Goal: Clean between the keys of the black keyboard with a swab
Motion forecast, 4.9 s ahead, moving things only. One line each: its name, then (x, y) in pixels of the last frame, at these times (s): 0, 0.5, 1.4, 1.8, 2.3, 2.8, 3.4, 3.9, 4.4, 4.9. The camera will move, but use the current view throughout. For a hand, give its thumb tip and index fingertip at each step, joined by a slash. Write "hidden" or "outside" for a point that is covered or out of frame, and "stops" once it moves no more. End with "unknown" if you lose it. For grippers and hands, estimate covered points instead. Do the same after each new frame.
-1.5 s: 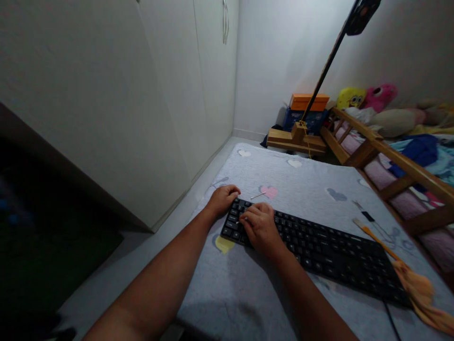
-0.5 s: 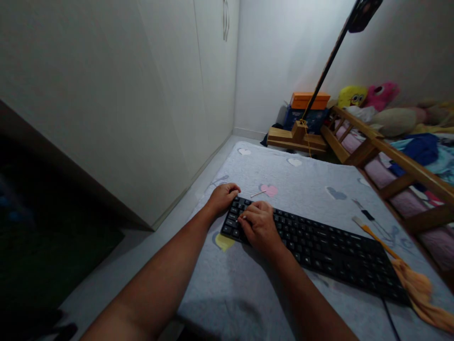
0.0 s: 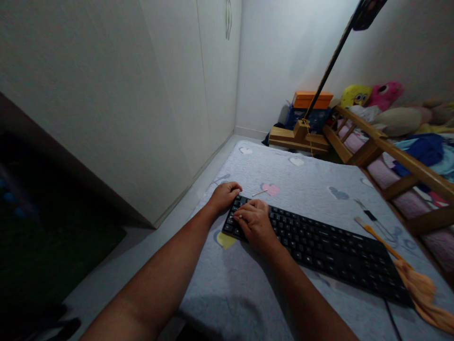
cotton swab: (239, 217) (244, 217) (245, 215) (249, 212) (252, 217) (250, 221) (245, 220) (250, 220) (253, 217) (253, 216)
right hand: (235, 217)/(232, 219) (243, 216)/(240, 220) (244, 215)/(241, 218) (248, 212)/(245, 215) (251, 216)/(247, 219) (249, 220)/(246, 225) (246, 220)/(241, 222) (251, 218)/(248, 222) (253, 215)/(249, 218) (252, 215)/(248, 218)

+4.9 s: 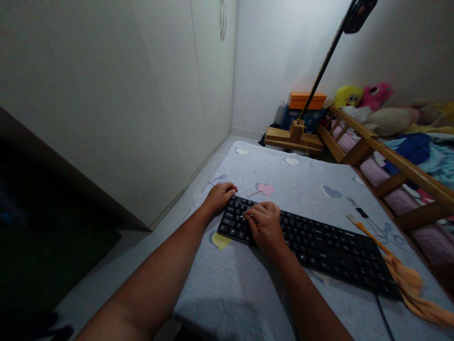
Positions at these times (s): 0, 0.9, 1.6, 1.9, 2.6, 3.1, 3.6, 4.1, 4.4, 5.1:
cotton swab: (248, 216) (253, 217) (253, 217) (251, 218) (251, 218) (253, 216) (252, 221) (253, 220) (257, 219) (260, 224)
right hand: (247, 215)/(243, 218) (252, 218)/(249, 222) (251, 216)/(249, 221) (249, 218)/(250, 225) (248, 219)/(247, 226) (253, 215)/(249, 218) (252, 220)/(246, 223) (253, 219)/(248, 220) (257, 217)/(252, 220) (259, 223)/(255, 227)

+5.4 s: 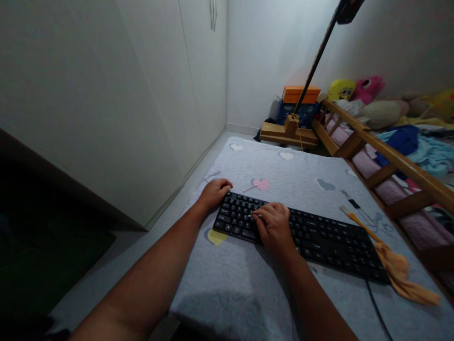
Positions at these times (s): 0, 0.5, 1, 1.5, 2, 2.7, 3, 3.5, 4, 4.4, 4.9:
right hand: (255, 214)/(252, 217) (252, 217)/(249, 222) (248, 217)/(244, 222) (254, 217)/(251, 222) (255, 213)/(250, 216) (248, 213)/(243, 215) (247, 218)/(243, 222) (251, 213)/(246, 216) (255, 216)/(251, 220) (254, 218)/(250, 223) (248, 218)/(244, 222)

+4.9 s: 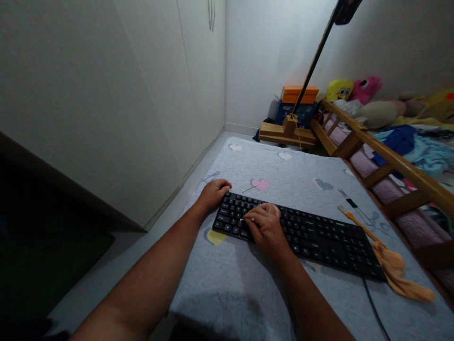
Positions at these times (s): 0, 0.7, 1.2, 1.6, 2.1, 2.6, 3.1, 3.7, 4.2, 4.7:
cotton swab: (248, 220) (254, 218) (257, 215) (260, 215) (260, 219) (259, 220) (260, 219) (263, 216) stops
right hand: (247, 219)/(243, 222) (253, 217)/(250, 221) (256, 214)/(252, 217) (260, 215)/(256, 217) (260, 219)/(257, 224) (256, 219)/(253, 225) (258, 220)/(255, 224) (261, 215)/(258, 219) (260, 220)/(257, 225) (263, 216)/(258, 219)

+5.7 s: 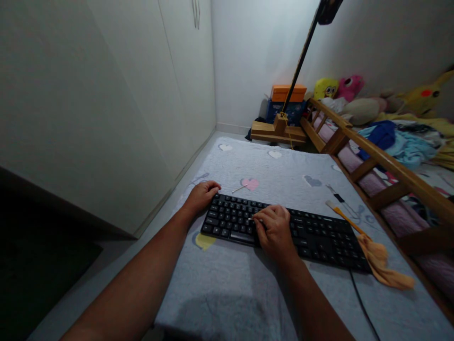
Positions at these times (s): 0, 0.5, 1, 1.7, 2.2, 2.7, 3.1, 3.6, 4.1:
cotton swab: (258, 220) (258, 221) (256, 224) (256, 223) (259, 218) (262, 218) (264, 219) (265, 222) (264, 226)
right hand: (256, 219)/(251, 222) (257, 221)/(252, 225) (255, 223)/(251, 228) (255, 223)/(251, 228) (257, 219)/(254, 222) (261, 218)/(256, 221) (263, 218)/(258, 222) (264, 222)/(260, 225) (263, 225)/(258, 230)

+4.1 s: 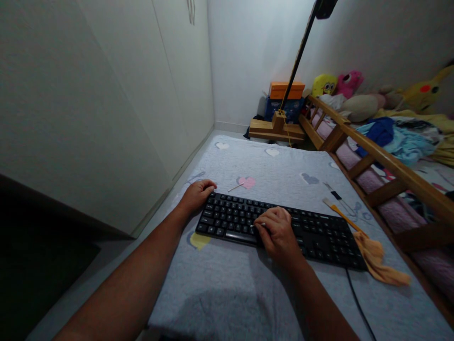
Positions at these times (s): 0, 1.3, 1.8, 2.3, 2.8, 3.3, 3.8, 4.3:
cotton swab: (260, 224) (261, 220) (260, 219) (260, 220) (266, 219) (267, 220) (261, 221) (261, 220)
right hand: (258, 224)/(254, 229) (260, 219)/(257, 224) (258, 217)/(256, 223) (258, 219)/(256, 224) (265, 218)/(262, 221) (267, 218)/(263, 222) (259, 221)/(255, 225) (260, 219)/(255, 222)

